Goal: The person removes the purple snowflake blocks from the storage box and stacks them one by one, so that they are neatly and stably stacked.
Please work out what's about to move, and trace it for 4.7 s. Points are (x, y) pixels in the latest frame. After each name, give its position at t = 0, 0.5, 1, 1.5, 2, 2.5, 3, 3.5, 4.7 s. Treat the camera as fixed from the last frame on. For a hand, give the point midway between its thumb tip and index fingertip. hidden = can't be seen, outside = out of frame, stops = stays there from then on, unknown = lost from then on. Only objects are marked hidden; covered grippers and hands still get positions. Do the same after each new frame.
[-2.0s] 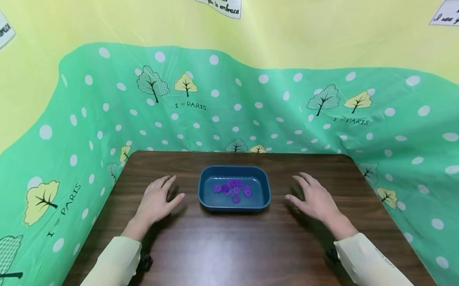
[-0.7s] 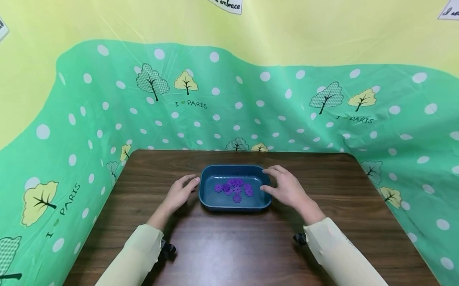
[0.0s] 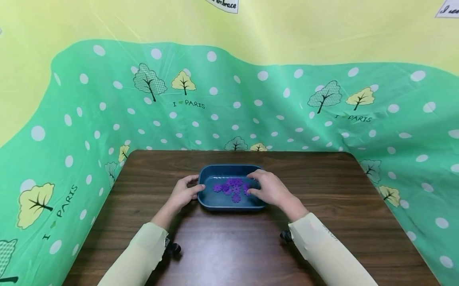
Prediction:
purple snowflake block: (245, 187) (245, 187) (245, 188) (244, 188) (243, 186) (244, 183) (251, 181) (264, 179) (291, 189)
right hand: (254, 185) (251, 192) (251, 193) (250, 193) (247, 187) (248, 186) (256, 183) (270, 180) (298, 189)

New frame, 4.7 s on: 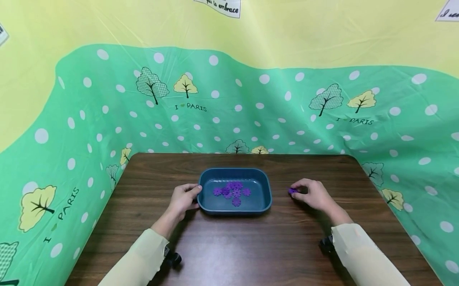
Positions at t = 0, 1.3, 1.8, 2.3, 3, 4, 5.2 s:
right hand: (300, 192) (301, 194) (299, 185) (282, 177) (253, 181) (242, 193) (241, 190)

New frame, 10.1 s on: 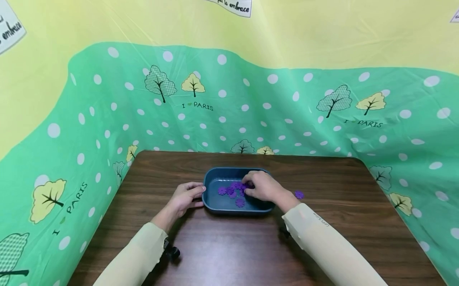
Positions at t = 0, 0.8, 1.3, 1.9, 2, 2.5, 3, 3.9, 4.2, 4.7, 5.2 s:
purple snowflake block: (244, 188) (258, 178) (271, 177) (289, 184) (291, 185) (298, 191) stops
right hand: (250, 188) (263, 179) (277, 179) (296, 185) (298, 186) (305, 192) stops

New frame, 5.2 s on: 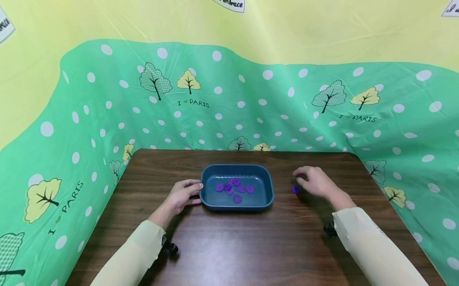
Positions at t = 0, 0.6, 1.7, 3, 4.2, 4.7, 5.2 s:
right hand: (303, 177) (283, 172) (253, 184) (252, 191) (254, 192) (251, 190) (254, 186)

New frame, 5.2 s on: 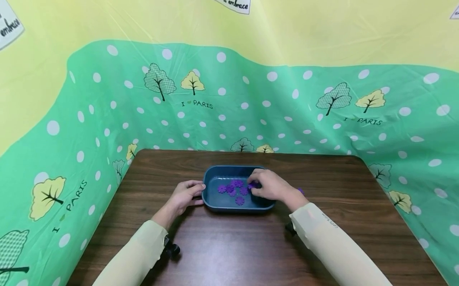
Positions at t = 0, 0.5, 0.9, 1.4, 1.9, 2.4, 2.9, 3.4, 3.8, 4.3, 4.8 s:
purple snowflake block: (252, 185) (256, 183) (264, 181) (275, 182) (292, 186) (298, 191) stops
right hand: (256, 188) (261, 185) (270, 184) (281, 185) (300, 188) (308, 192) stops

